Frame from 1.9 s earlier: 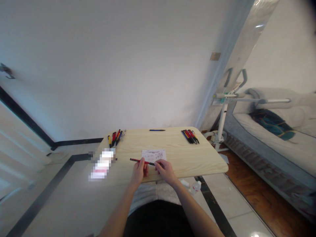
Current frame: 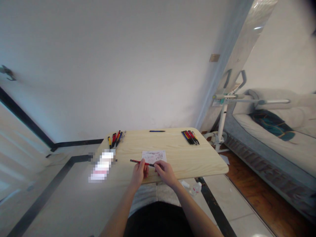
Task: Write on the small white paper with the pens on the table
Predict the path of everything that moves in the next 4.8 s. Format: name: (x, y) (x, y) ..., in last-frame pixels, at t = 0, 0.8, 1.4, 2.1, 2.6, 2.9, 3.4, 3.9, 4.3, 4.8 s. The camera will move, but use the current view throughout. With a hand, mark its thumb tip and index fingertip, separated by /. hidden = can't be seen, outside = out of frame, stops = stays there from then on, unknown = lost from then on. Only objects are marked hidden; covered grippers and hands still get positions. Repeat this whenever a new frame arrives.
left hand: (144, 160)/(145, 170) (144, 160)/(145, 170) (144, 160)/(145, 170) (144, 160)/(145, 171) (144, 161)/(145, 172) (146, 161)/(148, 173) (96, 160)/(98, 158) (99, 158)/(100, 161) (98, 156)/(103, 153) (97, 156)/(102, 155)

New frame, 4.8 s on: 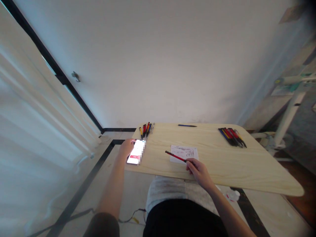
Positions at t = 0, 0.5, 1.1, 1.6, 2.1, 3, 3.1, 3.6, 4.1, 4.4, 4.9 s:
left hand: (133, 143)/(136, 142) (131, 148)/(136, 145) (131, 148)/(135, 143) (131, 148)/(134, 145) (133, 154)/(132, 148) (136, 149)/(135, 144) (135, 149)/(135, 144) (134, 149)/(135, 145) (134, 144)/(136, 140) (133, 145)/(136, 142) (133, 146)/(136, 142)

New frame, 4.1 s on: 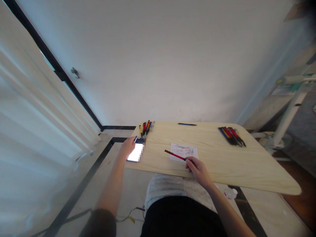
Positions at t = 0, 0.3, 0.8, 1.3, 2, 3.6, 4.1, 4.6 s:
left hand: (134, 142)/(136, 138) (133, 143)/(135, 140) (132, 144)/(136, 140) (133, 143)/(136, 140) (132, 144)/(137, 140) (134, 147)/(133, 142) (133, 156)/(131, 149) unknown

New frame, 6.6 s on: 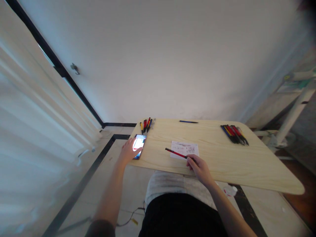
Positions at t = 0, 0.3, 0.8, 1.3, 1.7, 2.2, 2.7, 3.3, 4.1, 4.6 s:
left hand: (141, 148)/(136, 139) (141, 144)/(136, 136) (131, 145)/(128, 139) unknown

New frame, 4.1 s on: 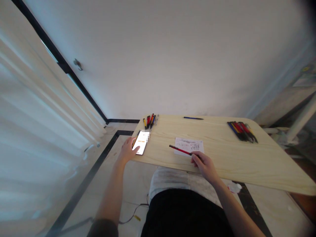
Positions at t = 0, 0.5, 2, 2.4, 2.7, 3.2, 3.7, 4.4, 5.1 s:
left hand: (139, 146)/(136, 138) (135, 147)/(133, 137) (138, 147)/(134, 138) (139, 147)/(135, 138) (141, 142)/(137, 134) (145, 140)/(141, 131) (136, 138)/(138, 132) (138, 137)/(142, 131) (139, 137)/(142, 131)

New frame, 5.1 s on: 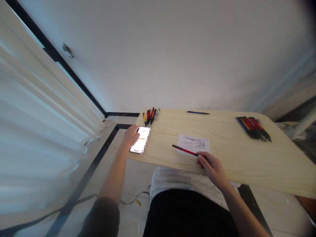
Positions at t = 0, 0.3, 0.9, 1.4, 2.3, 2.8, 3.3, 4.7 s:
left hand: (138, 134)/(141, 127) (138, 134)/(141, 128) (136, 139)/(138, 131) (139, 136)/(133, 130) stops

